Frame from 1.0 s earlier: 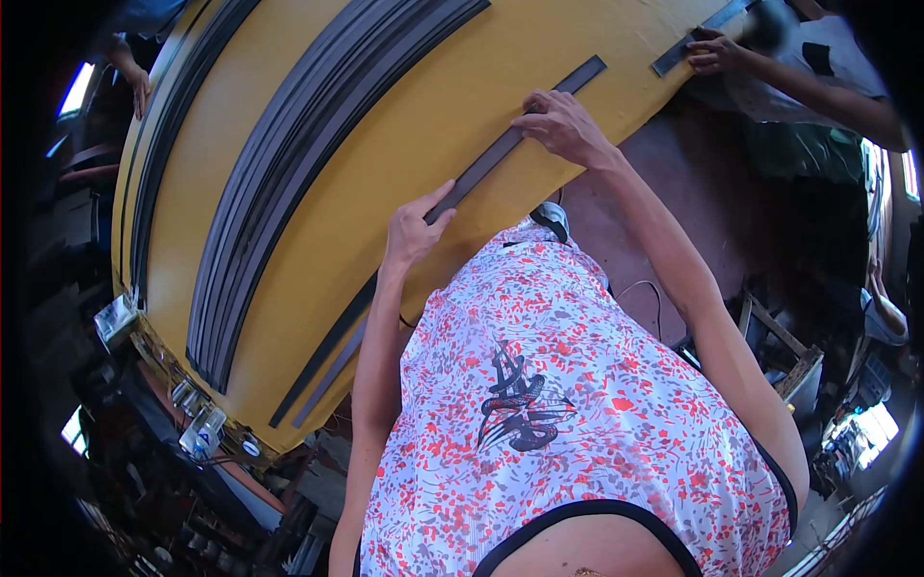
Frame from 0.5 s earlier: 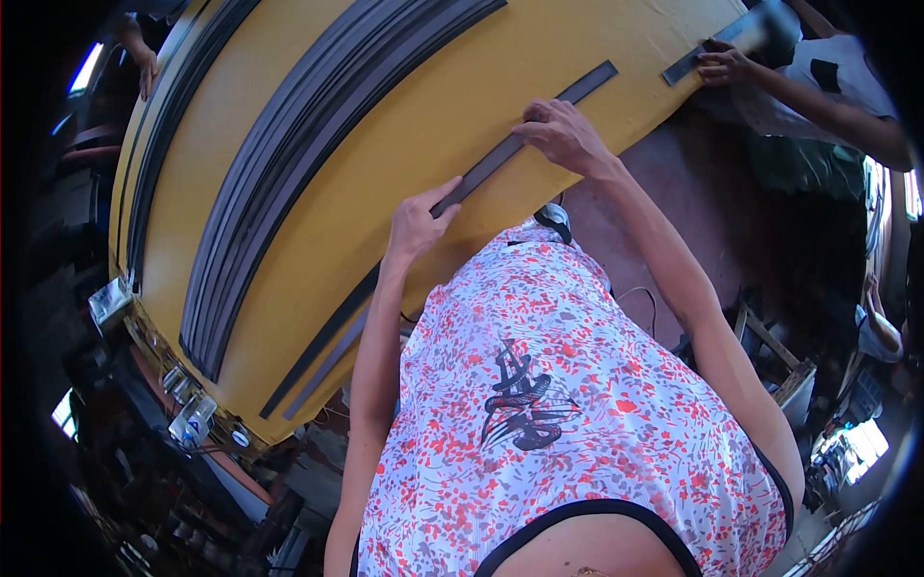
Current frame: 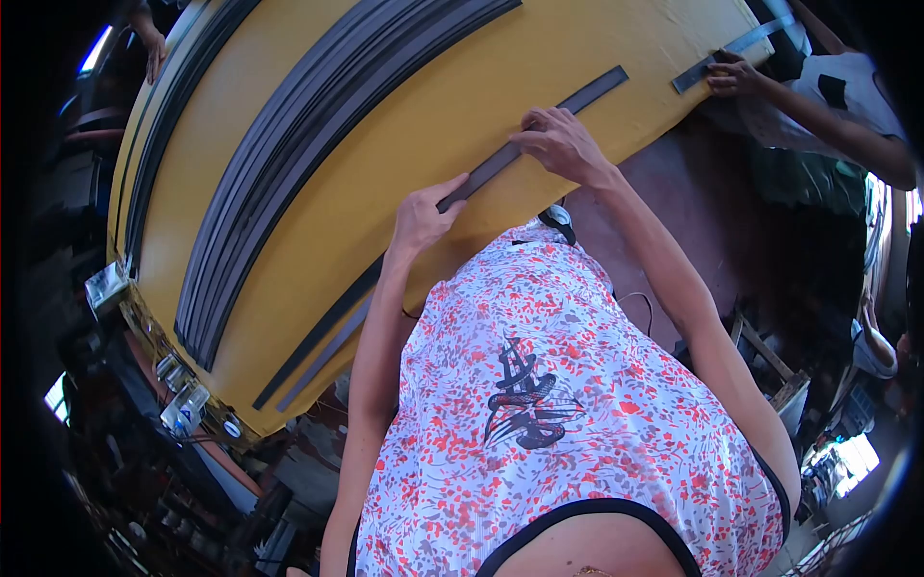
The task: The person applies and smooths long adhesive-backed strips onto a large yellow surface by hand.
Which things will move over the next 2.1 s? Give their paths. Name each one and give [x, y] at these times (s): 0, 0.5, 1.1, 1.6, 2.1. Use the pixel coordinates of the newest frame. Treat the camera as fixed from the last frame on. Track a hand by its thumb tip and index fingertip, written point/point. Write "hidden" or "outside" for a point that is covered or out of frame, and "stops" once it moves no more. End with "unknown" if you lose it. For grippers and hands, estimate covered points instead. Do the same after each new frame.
right hand: [527, 149]/[514, 138] [514, 160]/[501, 150] [512, 165]/[498, 153] [495, 200]/[479, 166] [572, 124]/[572, 89]

